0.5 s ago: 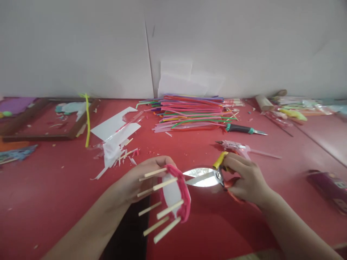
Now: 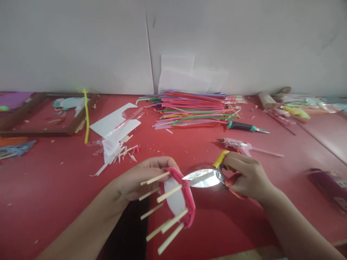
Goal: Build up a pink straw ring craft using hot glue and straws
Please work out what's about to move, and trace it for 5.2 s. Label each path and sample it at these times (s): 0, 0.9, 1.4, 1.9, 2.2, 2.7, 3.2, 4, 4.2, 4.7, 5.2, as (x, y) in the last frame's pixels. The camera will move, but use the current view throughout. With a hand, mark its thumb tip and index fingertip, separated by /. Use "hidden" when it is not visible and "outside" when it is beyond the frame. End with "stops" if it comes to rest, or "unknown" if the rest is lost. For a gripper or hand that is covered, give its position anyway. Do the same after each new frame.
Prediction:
pink ring craft with wooden sticks: (176, 198) (172, 193) (179, 180) (191, 176) (194, 183) (193, 186) (191, 179) (199, 174) (196, 180) (195, 182) (177, 159)
yellow and red handled scissors: (220, 176) (220, 177) (215, 161) (209, 156) stops
left hand: (174, 175)/(173, 178) (170, 170)/(170, 172) (173, 166)/(169, 167) (183, 177)/(191, 172) (191, 183)/(198, 180) (189, 170)/(194, 164) (181, 168)/(189, 157) (197, 206)/(193, 150) (197, 212)/(194, 153) (198, 213)/(197, 159) (188, 175)/(173, 143)
right hand: (227, 173)/(222, 174) (221, 175)/(217, 177) (212, 166)/(221, 168) (218, 171)/(209, 164) (208, 184)/(204, 180) (206, 168)/(199, 166) (212, 189)/(200, 158) (210, 200)/(206, 155) (207, 207)/(204, 158) (205, 209)/(200, 161) (211, 143)/(208, 144)

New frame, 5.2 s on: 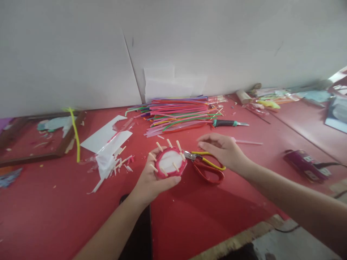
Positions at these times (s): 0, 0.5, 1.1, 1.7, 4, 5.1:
pink ring craft with wooden sticks: (170, 162) (166, 158) (162, 156) (167, 159) (164, 158) (177, 160)
pink pipe cleaner straw: hidden hidden (179, 62) (197, 171) hidden (217, 170)
left hand: (181, 175)/(164, 148) (177, 170)/(158, 146) (172, 163)/(155, 147) (177, 168)/(166, 152) (165, 161)/(161, 160) (176, 164)/(176, 153)
right hand: (198, 143)/(196, 144) (169, 115)/(169, 111) (180, 69)/(174, 69) (188, 173)/(189, 176) (192, 228)/(187, 222) (191, 170)/(187, 171)

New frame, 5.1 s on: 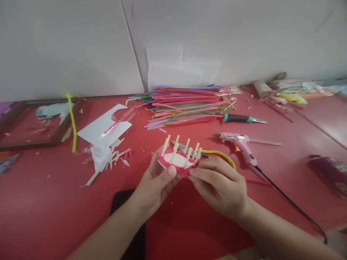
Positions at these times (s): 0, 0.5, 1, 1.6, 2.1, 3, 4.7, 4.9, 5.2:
pink ring craft with wooden sticks: (178, 161) (178, 160) (174, 163) (165, 155) (172, 168) (171, 167) hidden hidden (174, 176)
pink pipe cleaner straw: (228, 178) (229, 179) (230, 180) (199, 177) (200, 186) (199, 189) (201, 198) (200, 198) (200, 194)
left hand: (177, 166)/(177, 152) (183, 173)/(176, 149) (190, 185)/(164, 148) (171, 163)/(164, 150) (171, 190)/(171, 142) (167, 186)/(179, 143) unknown
right hand: (195, 174)/(190, 175) (196, 174)/(192, 176) (197, 180)/(191, 183) (197, 176)/(194, 179) (202, 184)/(202, 188) (203, 188)/(199, 192) (203, 203)/(203, 205) (200, 199)/(202, 200) (200, 191)/(203, 191)

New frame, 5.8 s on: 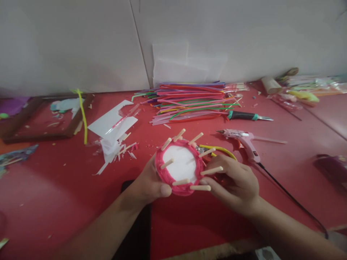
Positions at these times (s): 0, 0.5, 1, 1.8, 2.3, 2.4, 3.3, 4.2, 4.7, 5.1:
pink ring craft with wooden sticks: (179, 165) (166, 143) (160, 139) (173, 146) (178, 151) (175, 149) (173, 143) (175, 143) stops
pink pipe cleaner straw: (203, 181) (199, 173) (205, 179) (218, 190) stops
pink hot glue gun: (245, 140) (245, 140) (245, 140) (255, 134) (258, 137) (259, 138) (231, 170) (234, 168) (237, 165) (239, 162)
left hand: (178, 189)/(188, 143) (166, 147)/(161, 144) (152, 140)/(153, 146) (177, 157)/(167, 133) (180, 169)/(171, 139) (180, 165)/(167, 134) (183, 157)/(162, 127) (183, 158)/(163, 128) stops
right hand: (201, 177)/(204, 177) (201, 173)/(205, 180) (191, 166)/(197, 169) (262, 144)/(258, 142) unknown

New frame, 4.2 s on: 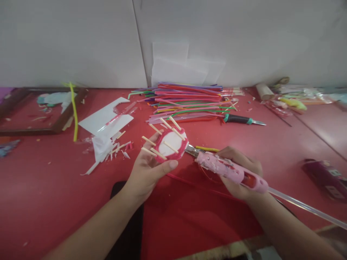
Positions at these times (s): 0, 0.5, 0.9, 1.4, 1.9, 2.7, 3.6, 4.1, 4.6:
pink ring craft with wooden sticks: (171, 144) (172, 144) (173, 144) (166, 141) (146, 137) (165, 146) (172, 147) (171, 146) (169, 145)
pink pipe cleaner straw: (213, 191) (213, 191) (213, 191) (213, 191) (213, 191) (200, 173) (207, 174) stops
pink hot glue gun: (230, 170) (233, 167) (235, 164) (254, 124) (250, 145) (252, 149) stops
left hand: (179, 158)/(159, 127) (180, 160)/(161, 128) (180, 161)/(161, 127) (174, 153)/(158, 129) (154, 143)/(142, 136) (176, 157)/(157, 135) (181, 159)/(162, 132) (179, 156)/(164, 132) (176, 153)/(160, 138)
right hand: (218, 167)/(217, 164) (219, 166)/(219, 163) (223, 165)/(222, 162) (244, 140)/(257, 147) (245, 143)/(245, 140) (188, 162)/(183, 163) (192, 164)/(188, 169) (189, 164)/(186, 168) (191, 166)/(187, 170)

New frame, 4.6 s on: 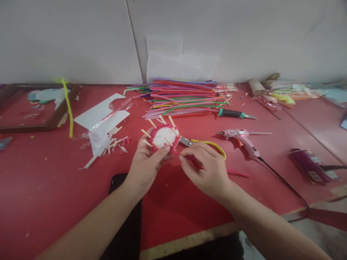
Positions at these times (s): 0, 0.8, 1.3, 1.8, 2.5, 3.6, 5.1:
pink ring craft with wooden sticks: (165, 138) (170, 139) (169, 138) (171, 139) (172, 141) (177, 148) (174, 146)
pink pipe cleaner straw: (200, 162) (201, 159) (201, 160) (201, 157) (197, 148) (192, 155) (190, 150)
left hand: (172, 145)/(156, 131) (174, 147)/(162, 142) (172, 145)/(163, 142) (172, 148)/(164, 142) (174, 149)/(167, 142) (173, 153)/(172, 147) (171, 152)/(170, 148)
right hand: (185, 156)/(181, 160) (187, 152)/(186, 154) (185, 155)/(182, 158) (188, 153)/(185, 156) (191, 148)/(189, 149) (189, 154)/(185, 152) (190, 150)/(185, 153)

